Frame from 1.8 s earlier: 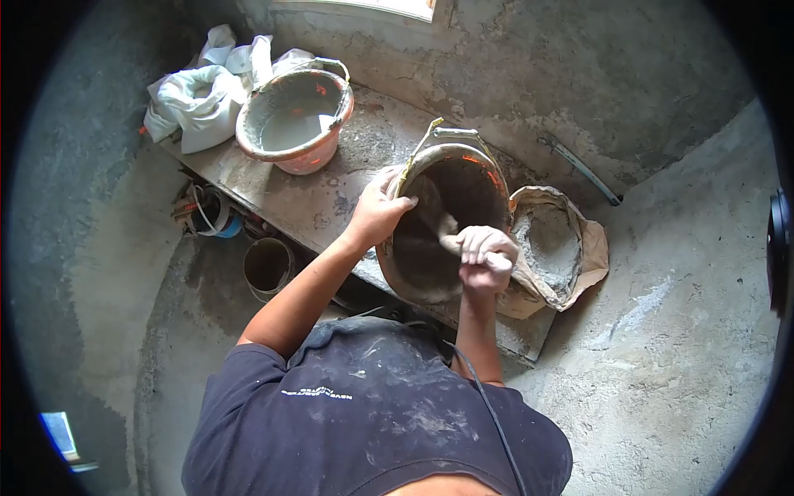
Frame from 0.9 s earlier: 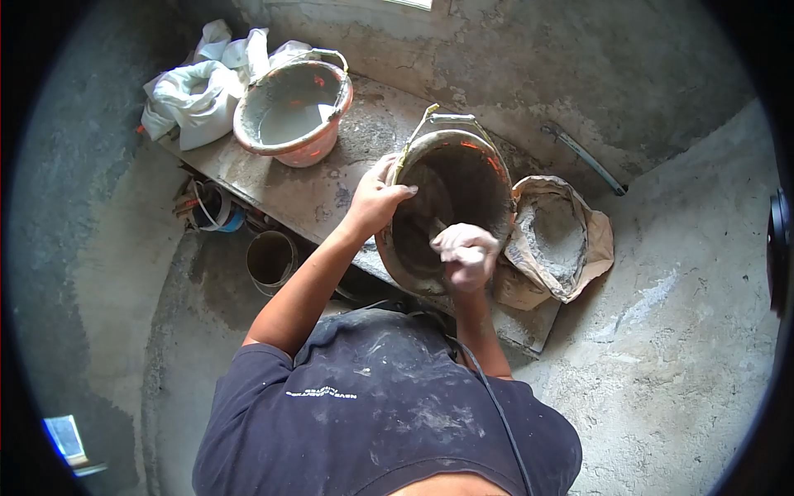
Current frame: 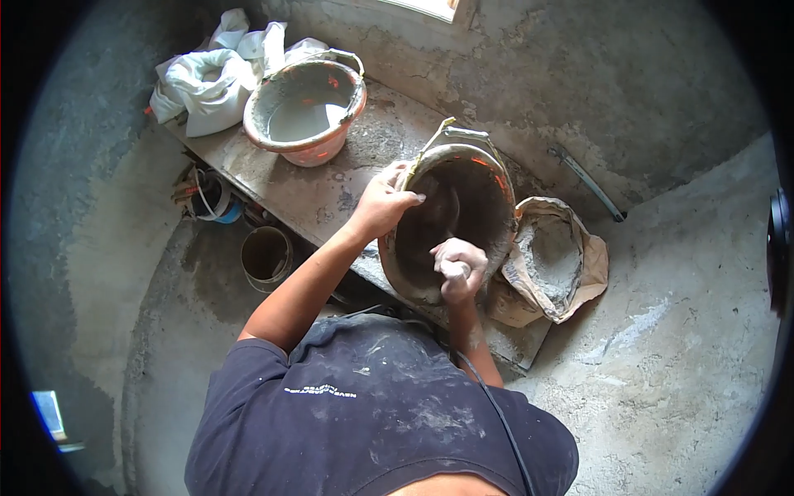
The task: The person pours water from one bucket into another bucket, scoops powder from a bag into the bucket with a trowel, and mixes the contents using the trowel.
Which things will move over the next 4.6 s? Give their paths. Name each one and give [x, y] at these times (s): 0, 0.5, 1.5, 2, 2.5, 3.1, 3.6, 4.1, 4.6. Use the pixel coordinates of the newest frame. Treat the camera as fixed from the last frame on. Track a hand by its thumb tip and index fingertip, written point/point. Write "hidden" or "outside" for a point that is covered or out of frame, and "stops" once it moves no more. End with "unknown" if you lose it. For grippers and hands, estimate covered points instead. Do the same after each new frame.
cement-coated orange bucket: [448, 226] [448, 225] [449, 230] [446, 229] [432, 223] [429, 228] [428, 229] [425, 225] [421, 219]
wooden-handled trowel: [449, 236] [446, 237] [455, 240] [451, 236] [444, 237] [407, 240] [404, 248] [414, 247] [414, 241]
left hand: [420, 197]/[423, 169] [421, 199]/[424, 168] [423, 206]/[424, 171] [416, 208]/[421, 174] [391, 200]/[403, 169] [390, 202]/[410, 177] [393, 201]/[408, 189] [392, 196]/[407, 181] [385, 193]/[397, 172]
right hand: [446, 263]/[447, 266] [435, 268]/[438, 268] [448, 263]/[448, 265] [441, 263]/[442, 263] [420, 256]/[425, 256] [374, 243]/[380, 252] [388, 245]/[388, 254] [409, 252]/[402, 261] [414, 251]/[403, 260]

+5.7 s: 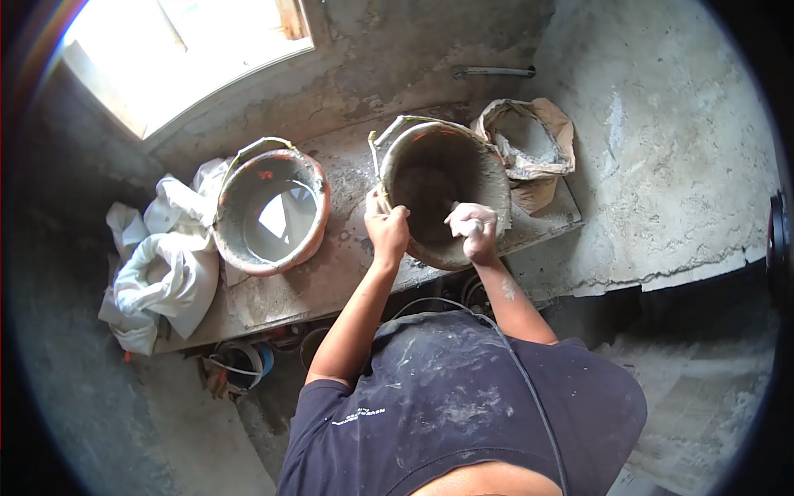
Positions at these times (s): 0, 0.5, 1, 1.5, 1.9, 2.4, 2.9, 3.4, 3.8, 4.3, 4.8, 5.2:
cement-coated orange bucket: [444, 195] [419, 187] stops
wooden-handled trowel: [455, 211] [478, 203] [466, 192] [463, 185] [462, 185] [470, 175] [530, 152] [572, 142] [550, 142] [541, 142] [560, 140] [561, 126]
left hand: [402, 207]/[392, 182] [371, 205]/[367, 194] [370, 202]/[366, 188] [368, 200]/[365, 186] [367, 200]/[364, 189] [364, 202]/[361, 193] [359, 207]/[355, 196] [525, 166]/[511, 150] [497, 160]/[477, 153] [505, 155]/[490, 146] [531, 157]/[516, 139] [363, 216]/[359, 208]
right hand: [465, 220]/[462, 232] [517, 220]/[510, 222] [502, 211]/[499, 215] [505, 206]/[502, 208] [485, 198]/[484, 203] [499, 173]/[494, 183] [596, 139]/[588, 149] [616, 123]/[603, 133] [588, 130]/[579, 138] [585, 132]/[575, 137] [612, 138]/[601, 145] [626, 125]/[613, 130]

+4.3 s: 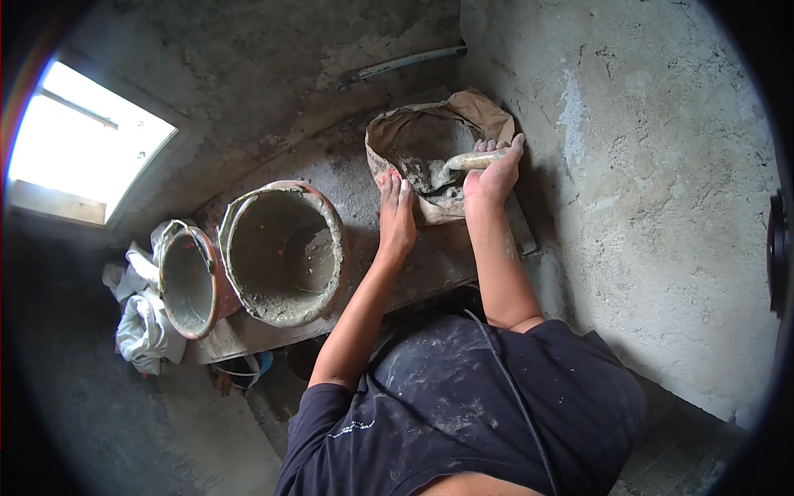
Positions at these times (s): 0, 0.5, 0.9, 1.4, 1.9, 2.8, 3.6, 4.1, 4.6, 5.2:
cement-coated orange bucket: [285, 254] [285, 254] [285, 254] [285, 254] [279, 258] [317, 238] stops
wooden-handled trowel: [447, 167] [477, 159] [464, 146] [295, 241] [237, 264] [334, 233] [336, 260] [347, 249] [340, 262] [334, 219]
left hand: [402, 190]/[392, 174] [340, 259]/[336, 221] [222, 314]/[223, 302] [247, 305]/[247, 297] [241, 294]/[236, 269] [274, 261]/[268, 227] [279, 257]/[270, 221] [279, 257]/[270, 221] [277, 257]/[268, 221] [280, 260]/[272, 227]
right hand: [524, 139]/[506, 150] [570, 146]/[547, 161] [583, 132]/[555, 146] [332, 171]/[323, 201] [257, 296]/[266, 292] [338, 256]/[348, 254] [353, 260]/[358, 272] [381, 215]/[373, 238] [364, 257]/[364, 271] [359, 202]/[359, 221]

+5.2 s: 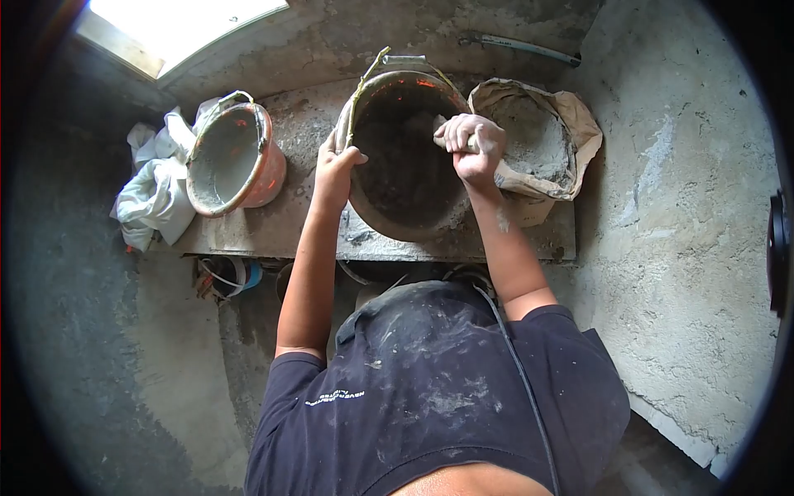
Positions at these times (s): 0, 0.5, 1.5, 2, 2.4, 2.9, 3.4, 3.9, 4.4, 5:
wooden-handled trowel: [443, 135] [428, 188] [425, 177] [420, 178] [429, 175] [420, 183] [437, 137] [419, 188] [447, 148] [431, 180]
left hand: [360, 155]/[363, 123] [359, 157]/[361, 123] [357, 157]/[359, 119] [356, 156]/[357, 118] [351, 164]/[352, 124] [339, 164]/[342, 124] [339, 168]/[343, 130] [350, 158]/[358, 120] [359, 159]/[365, 122] [363, 156]/[362, 119]
right hand: [479, 128]/[463, 149] [482, 202]/[452, 216] [475, 158]/[448, 181] [474, 182]/[443, 204] [459, 156]/[455, 176] [441, 203]/[442, 214] [456, 146]/[450, 159] [444, 210]/[441, 218] [457, 155]/[452, 169] [454, 164]/[441, 166]

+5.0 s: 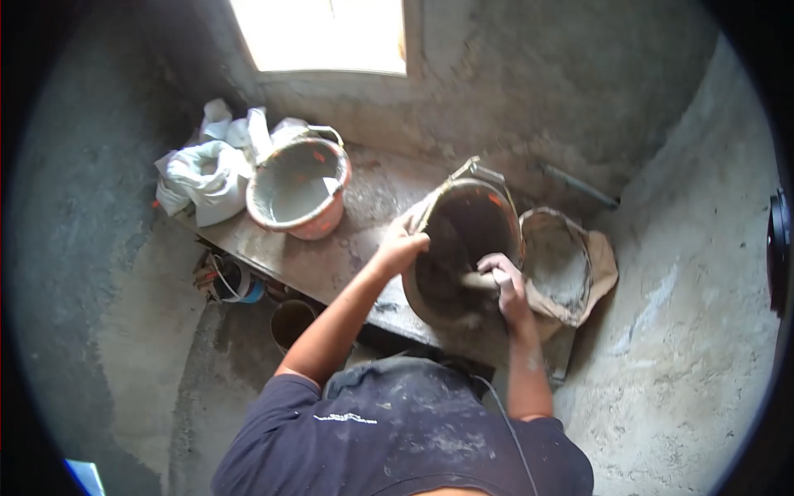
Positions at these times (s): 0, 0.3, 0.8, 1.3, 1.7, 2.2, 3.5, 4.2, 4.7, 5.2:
cement-coated orange bucket: [463, 253] [461, 253] [444, 257] [429, 250] [421, 247] [419, 247] [406, 250] [397, 246] stops
wooden-handled trowel: [474, 280] [469, 289] [489, 270] [446, 311] [461, 303] [417, 302] [447, 272] [447, 310] [412, 311] [455, 273]
left hand: [427, 241]/[435, 208] [435, 241]/[443, 206] [436, 253]/[441, 218] [433, 265]/[444, 221] [421, 248]/[436, 213] [406, 252]/[423, 217] [398, 251]/[411, 216] [396, 257]/[401, 218] [399, 259]/[406, 218] [394, 249]/[401, 217]
right hand: [497, 273]/[485, 271] [481, 302]/[478, 297] [503, 293]/[490, 265] [440, 331]/[447, 299] [459, 325]/[466, 296] [408, 322]/[423, 296] [440, 299]/[455, 272] [440, 323]/[448, 295] [402, 325]/[419, 299] [446, 299]/[460, 273]

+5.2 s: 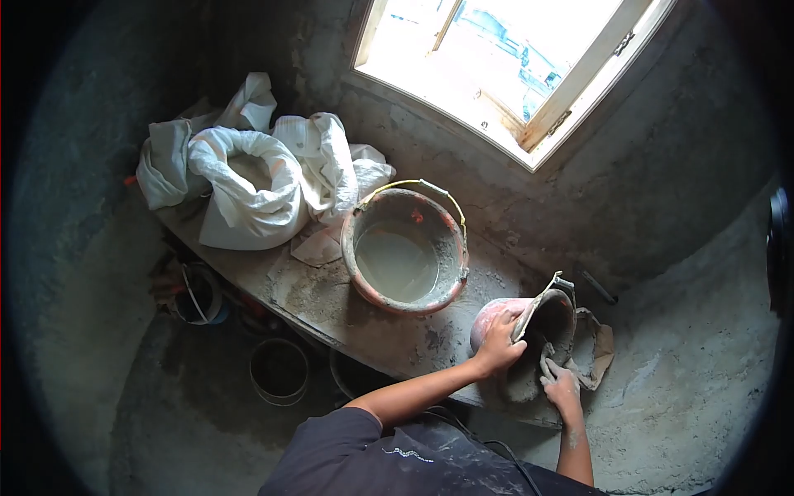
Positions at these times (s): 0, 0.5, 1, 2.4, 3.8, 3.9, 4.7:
cement-coated orange bucket: [525, 341] [525, 339] [527, 338] [527, 346] [544, 357] stops
wooden-handled trowel: [547, 361] [526, 381] [535, 376] [542, 367] [533, 391] [535, 381] [539, 384]
left hand: [524, 345]/[523, 316] [524, 347]/[526, 316] [530, 353]/[532, 322] [524, 352]/[525, 322] [529, 357]/[532, 331] stops
right hand: [542, 380]/[548, 360] [527, 393]/[527, 375] [528, 386]/[533, 370] [544, 382]/[545, 361] [534, 404]/[533, 383] [536, 396]/[538, 380] [540, 400]/[540, 381]

